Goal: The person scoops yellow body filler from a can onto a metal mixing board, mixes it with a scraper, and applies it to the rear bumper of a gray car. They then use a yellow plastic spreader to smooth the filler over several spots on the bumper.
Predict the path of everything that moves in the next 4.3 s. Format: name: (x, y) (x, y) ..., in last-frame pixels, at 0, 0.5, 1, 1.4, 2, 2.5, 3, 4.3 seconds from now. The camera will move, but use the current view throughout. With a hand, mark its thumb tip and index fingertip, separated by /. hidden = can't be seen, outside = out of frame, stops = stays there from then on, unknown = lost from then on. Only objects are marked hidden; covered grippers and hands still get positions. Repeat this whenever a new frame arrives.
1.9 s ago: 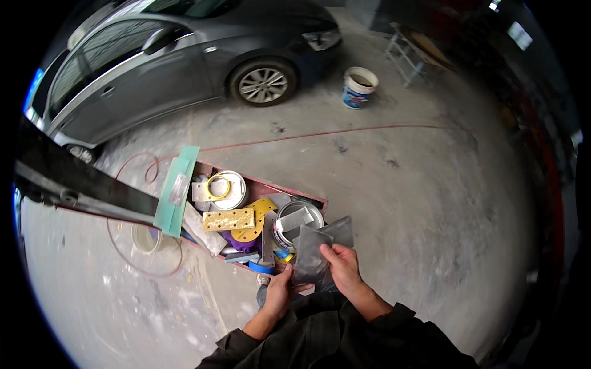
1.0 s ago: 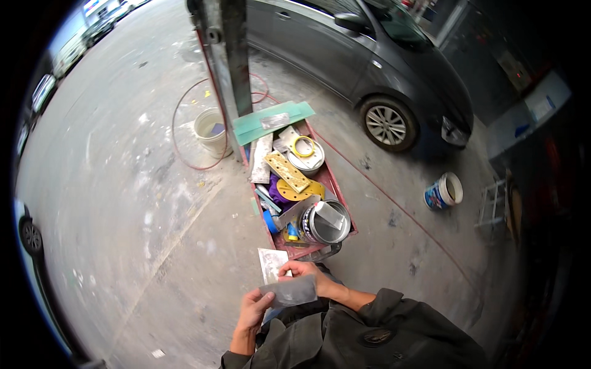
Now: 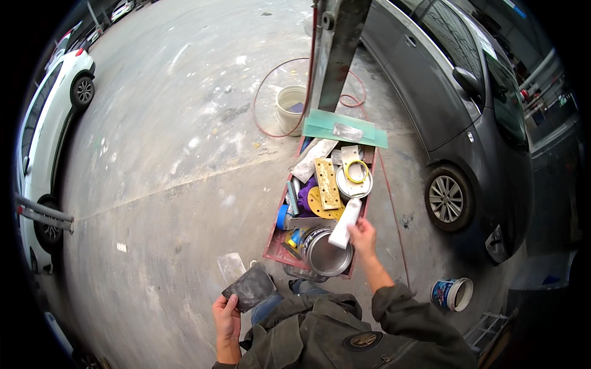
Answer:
dark metal mixing board: (249, 287) (252, 297) (268, 284) (261, 285) (229, 293) (235, 300) (282, 303) (235, 285)
thin metal scraper: (232, 268) (237, 276) (253, 263) (245, 266) (211, 279) (241, 279) (272, 277) (313, 288)
white hardener tube: (345, 223) (327, 202) stops
round metal can lid: (329, 254) (329, 254) (331, 253) (331, 252) (281, 269) (279, 250) stops
left hand: (233, 295)/(236, 289) (237, 305)/(239, 299) (251, 290)/(254, 284) (243, 294)/(247, 286) (215, 304)/(217, 294) (220, 308)/(223, 301) (262, 306)/(262, 303) (215, 288)/(221, 278)
right hand: (348, 227)/(349, 223) (338, 205)/(339, 206) (348, 252)/(354, 248) (353, 250)/(356, 249) (299, 275)/(303, 275) (289, 263)/(291, 265) (283, 284)/(276, 283) (315, 295)/(315, 290)

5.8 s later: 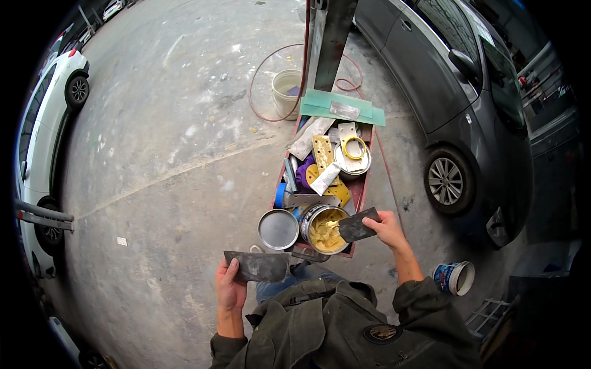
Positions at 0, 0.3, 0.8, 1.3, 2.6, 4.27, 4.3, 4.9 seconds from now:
dark metal mixing board: (257, 267) (260, 266) (257, 271) (289, 258) (295, 253) (318, 262) (319, 262) (293, 253)
thin metal scraper: (359, 225) (348, 225) (349, 229) (369, 228) (339, 246) (339, 253) (339, 252) (341, 248)
left hand: (233, 261)/(237, 256) (236, 261)/(240, 255) (233, 267)/(236, 262) (263, 249)/(269, 244) (276, 250)/(275, 247) (298, 238)/(305, 233) (296, 238)/(303, 232) (268, 238)/(274, 230)
right hand: (365, 221)/(361, 221) (353, 224)/(352, 221) (353, 227)/(350, 224) (382, 224)/(376, 221) (364, 249)/(355, 241) (331, 253)/(316, 253) (332, 255)/(317, 254) (357, 240)/(356, 233)

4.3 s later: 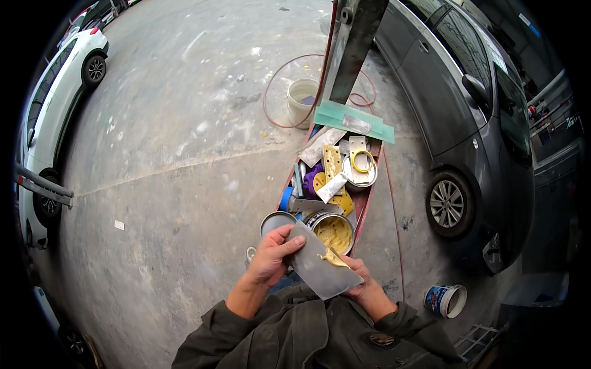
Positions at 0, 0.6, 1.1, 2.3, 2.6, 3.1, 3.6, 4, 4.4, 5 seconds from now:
dark metal mixing board: (320, 263) (295, 253) (266, 237) (262, 245) (271, 246) (286, 248) (284, 253) (265, 234) (230, 215) (230, 236)
thin metal scraper: (340, 257) (341, 253) (357, 238) (331, 240) (333, 239) (368, 237) (339, 244) (337, 221) (310, 224) (264, 202)
left hand: (302, 237)/(308, 233) (273, 236)/(279, 228) (243, 231)/(245, 226) (239, 238)/(243, 233) unknown
right hand: (333, 259)/(317, 257) (358, 247)/(357, 240) (366, 237)/(365, 230) (336, 236)/(337, 233) (339, 235)/(339, 230) (380, 241)/(378, 232) (362, 261)/(356, 255) (357, 230)/(351, 213) (315, 232)/(310, 217) (270, 210)/(281, 199)

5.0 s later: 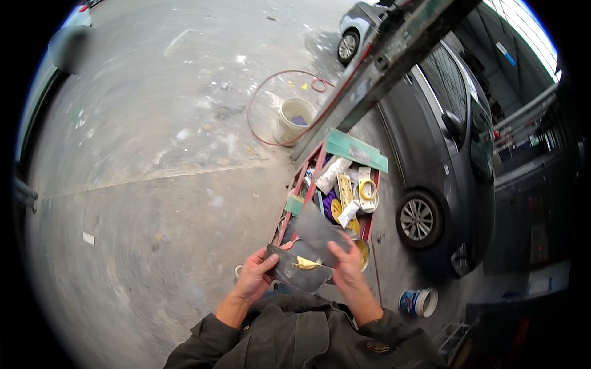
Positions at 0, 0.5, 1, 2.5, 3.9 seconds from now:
dark metal mixing board: (298, 270) (233, 267) (250, 262) (251, 279) (271, 227)
thin metal scraper: (319, 234) (215, 240) (235, 230) (231, 255) (241, 212)
white hardener tube: (348, 214) (348, 214) (348, 214) (340, 216) (324, 243)
round metal can lid: (303, 256) (302, 257) (314, 259) (355, 255) (355, 255)
left hand: (275, 254)/(282, 248) (215, 260)/(219, 252) (234, 251)/(239, 243) (232, 275)/(237, 265) (260, 237)/(260, 228)
right hand: (330, 243)/(332, 231) (304, 275)/(302, 284) (319, 276)/(316, 283) (343, 214)/(347, 219) (324, 230)/(312, 225)

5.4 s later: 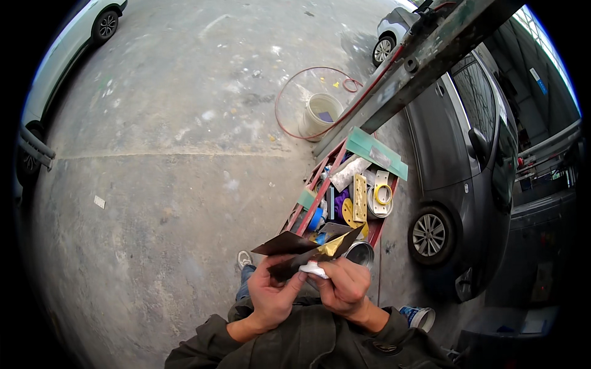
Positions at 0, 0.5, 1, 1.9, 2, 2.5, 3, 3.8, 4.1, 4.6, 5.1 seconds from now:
dark metal mixing board: (319, 254) (316, 253) (315, 247) (277, 221) (276, 222) (260, 218) (228, 212) (269, 65) (259, 25) outside outside
thin metal scraper: (282, 244) (277, 245) (270, 243) (246, 200) (248, 201) (232, 198) (207, 188) (266, 58) (294, 44) (307, 10) outside
white hardener tube: (314, 270) (312, 270) (311, 265) (365, 257) (370, 262) (367, 260) (366, 253) hidden hidden hidden hidden
left hand: (304, 275)/(292, 255) (299, 276)/(288, 255) (287, 268)/(282, 255) (258, 228)/(262, 219) (257, 227)/(262, 218) (238, 223)/(244, 215) (204, 209)/(214, 205) (256, 58)/(259, 61) (247, 22)/(249, 23) outside outside
right hand: (313, 271)/(318, 265) (311, 271)/(315, 266) (307, 269)/(311, 265) (376, 239)/(363, 250) (381, 245)/(370, 252) (380, 257)/(377, 254) (336, 215)/(333, 217) (272, 58)/(270, 60) (297, 41)/(292, 41) (314, 7)/(308, 9) outside

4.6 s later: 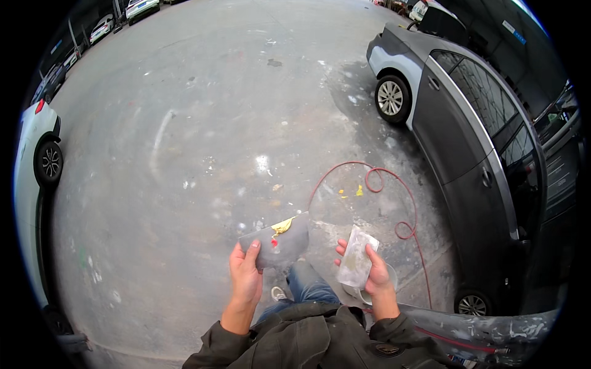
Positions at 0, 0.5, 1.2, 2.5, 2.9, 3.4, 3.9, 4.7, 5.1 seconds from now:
dark metal mixing board: (274, 243) (250, 110) (258, 37) outside outside outside outside outside outside
thin metal scraper: (357, 257) (285, 107) (270, 41) outside outside outside outside outside outside
left hand: (255, 243)/(259, 236) (236, 113)/(239, 109) (254, 37)/(256, 37) outside outside outside outside outside outside
right hand: (370, 244)/(350, 237) (286, 96)/(285, 101) (274, 36)/(272, 40) outside outside outside outside outside outside

